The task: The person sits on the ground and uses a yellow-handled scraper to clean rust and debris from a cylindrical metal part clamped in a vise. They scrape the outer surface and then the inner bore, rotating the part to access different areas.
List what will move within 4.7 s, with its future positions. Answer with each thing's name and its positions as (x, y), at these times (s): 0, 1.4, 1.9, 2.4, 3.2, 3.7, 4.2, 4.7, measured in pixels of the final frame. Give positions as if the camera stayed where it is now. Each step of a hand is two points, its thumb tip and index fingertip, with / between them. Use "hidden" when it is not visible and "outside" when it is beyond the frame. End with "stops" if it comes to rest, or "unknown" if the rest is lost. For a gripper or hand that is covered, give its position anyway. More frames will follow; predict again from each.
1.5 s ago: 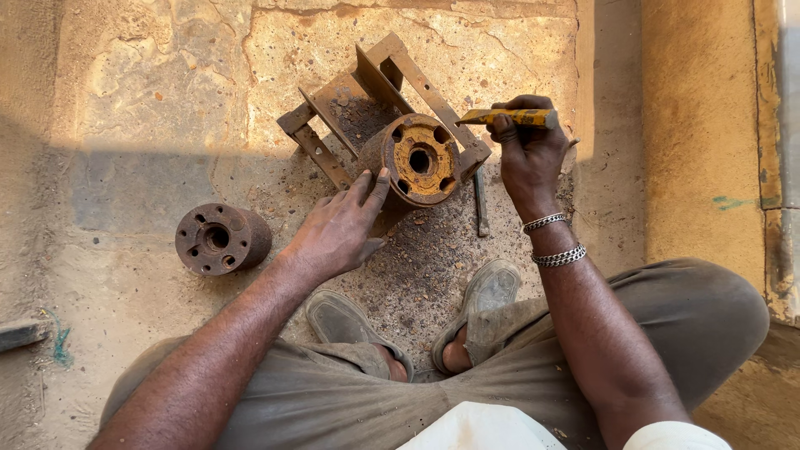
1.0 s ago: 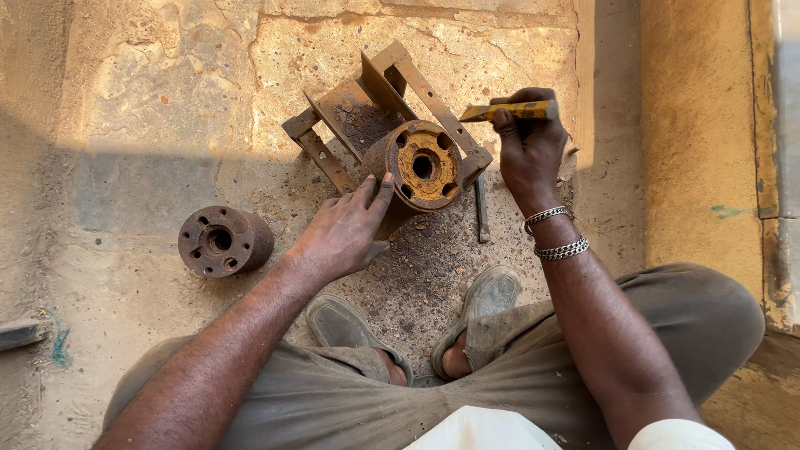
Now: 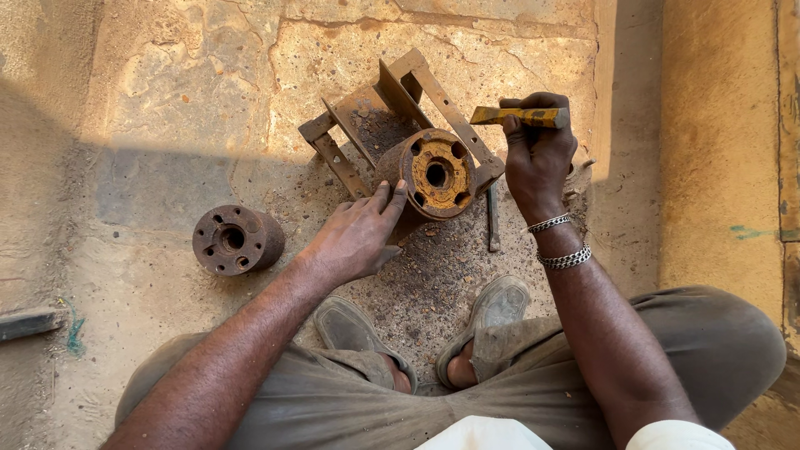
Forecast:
yellow metal scraper: (520, 117) (485, 115) (479, 114) (481, 109) (487, 97) (488, 97) (489, 101) (486, 106)
right hand: (499, 117)/(513, 106) (482, 111)/(496, 101) (479, 105)/(492, 94) (473, 104)/(486, 94) (481, 96)/(493, 83) (475, 98)/(489, 84) (475, 101)/(488, 89) (468, 110)/(480, 94)

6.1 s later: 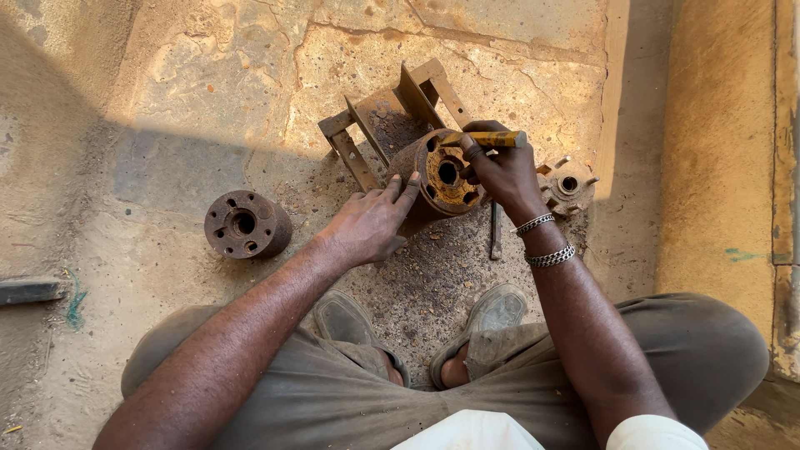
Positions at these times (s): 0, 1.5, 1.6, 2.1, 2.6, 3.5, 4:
yellow metal scraper: (484, 139) (484, 160) (471, 170) (475, 169) (476, 170) (485, 190) (478, 201)
right hand: (465, 143)/(464, 135) (476, 158)/(474, 160) (465, 158)/(465, 165) (470, 157)/(474, 161) (470, 160)/(472, 162) (473, 185)/(472, 184) (463, 194)/(464, 196)

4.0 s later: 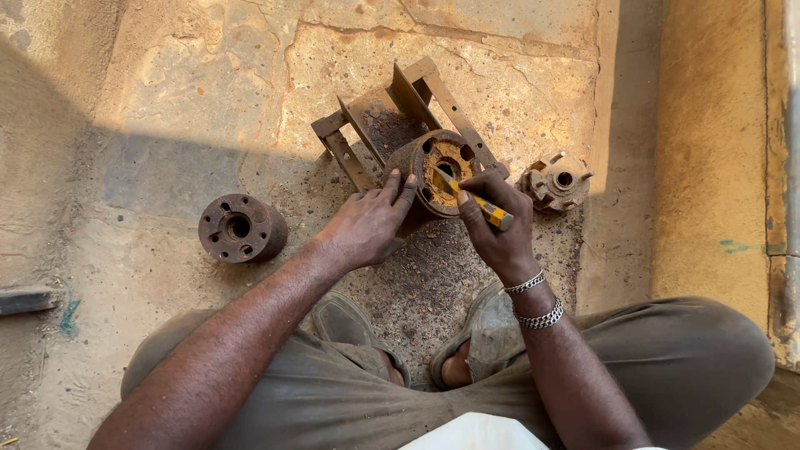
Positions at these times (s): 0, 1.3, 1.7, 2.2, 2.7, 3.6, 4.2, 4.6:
yellow metal scraper: (474, 200) (484, 206) (479, 187) (494, 188) (495, 196) (493, 212) (494, 199) (499, 190)
right hand: (459, 193)/(460, 195) (472, 196)/(475, 196) (469, 184)/(471, 183) (480, 187)/(481, 185) (483, 188)/(484, 197) (487, 208)/(489, 206) (470, 209)/(487, 193) (474, 195)/(529, 163)

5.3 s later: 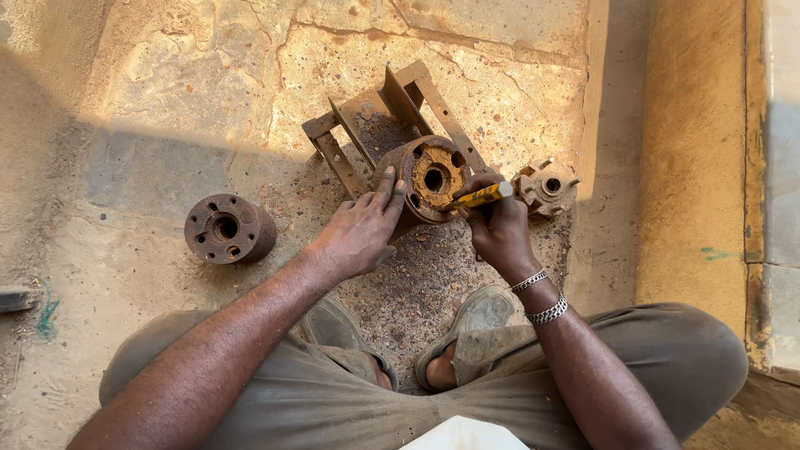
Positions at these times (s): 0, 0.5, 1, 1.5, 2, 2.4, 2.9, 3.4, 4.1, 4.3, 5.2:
yellow metal scraper: (480, 196) (491, 193) (502, 178) (503, 178) (492, 194) (510, 185) (505, 182) (500, 179) (522, 162) (521, 161) (515, 164)
right hand: (468, 202)/(474, 187) (473, 196)/(485, 179) (483, 188)/(497, 166) (492, 173)/(509, 163) (480, 191)/(496, 183) (481, 190)/(498, 181) (480, 182)/(493, 174) (487, 178)/(500, 170) (501, 164)/(517, 154) stops

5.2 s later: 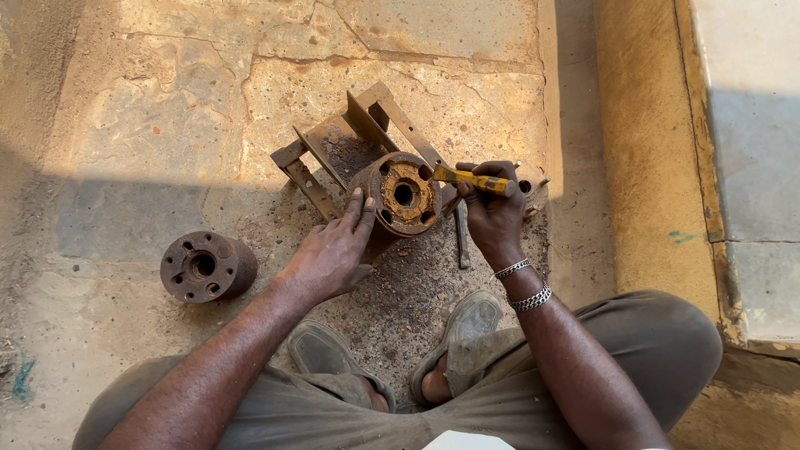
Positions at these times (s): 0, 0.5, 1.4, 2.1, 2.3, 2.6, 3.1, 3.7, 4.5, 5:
yellow metal scraper: (475, 181) (477, 168) (455, 192) (463, 192) (461, 191) (442, 231) (431, 250) (442, 215) (456, 171) (460, 164)
left hand: (370, 273)/(367, 203) (367, 269)/(367, 203) (360, 258)/(367, 200) (360, 256)/(372, 198) (359, 257)/(370, 198) (361, 259)/(371, 200) (362, 258)/(371, 201) (360, 257)/(371, 198) (401, 225)/(371, 171) (391, 179)/(378, 145)
right hand: (459, 180)/(470, 171) (456, 172)/(466, 161) (444, 198)/(451, 184) (440, 195)/(449, 180) (440, 196)/(447, 183) (428, 225)/(425, 213) (423, 230)/(414, 214) (430, 212)/(425, 199) (438, 178)/(445, 164) (433, 154)/(450, 153)

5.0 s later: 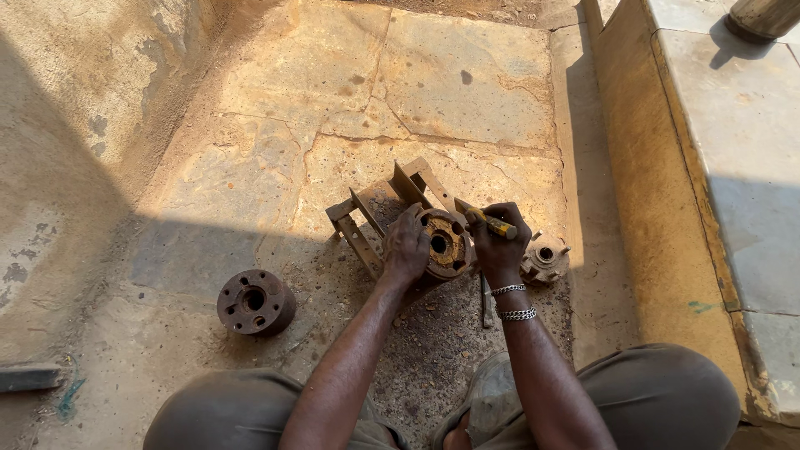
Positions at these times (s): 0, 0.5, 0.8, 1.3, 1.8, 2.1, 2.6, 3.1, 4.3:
yellow metal scraper: (485, 219) (478, 216) (487, 214) (469, 213) (469, 213) (471, 212) (471, 210) (464, 213) (486, 214)

